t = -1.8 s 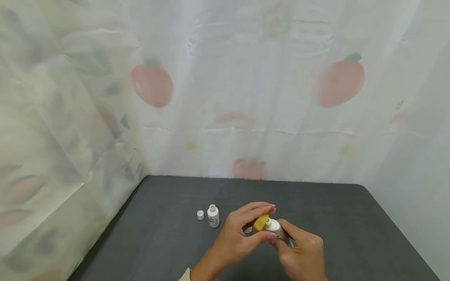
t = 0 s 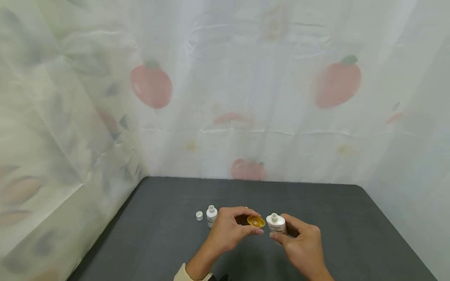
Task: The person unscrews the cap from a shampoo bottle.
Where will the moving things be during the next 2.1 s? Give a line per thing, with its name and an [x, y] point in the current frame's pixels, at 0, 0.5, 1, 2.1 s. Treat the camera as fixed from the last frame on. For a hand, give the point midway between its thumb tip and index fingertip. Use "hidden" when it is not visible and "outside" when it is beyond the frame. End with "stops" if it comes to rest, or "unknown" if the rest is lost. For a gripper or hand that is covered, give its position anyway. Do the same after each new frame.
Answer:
white shampoo bottle: [277, 226] [280, 224] [282, 222] [291, 220]
yellow oval bottle cap: [256, 222] [259, 220] [261, 219] [269, 219]
left hand: [258, 226] [262, 224] [262, 222] [270, 222]
right hand: [267, 228] [271, 222] [274, 220] [282, 217]

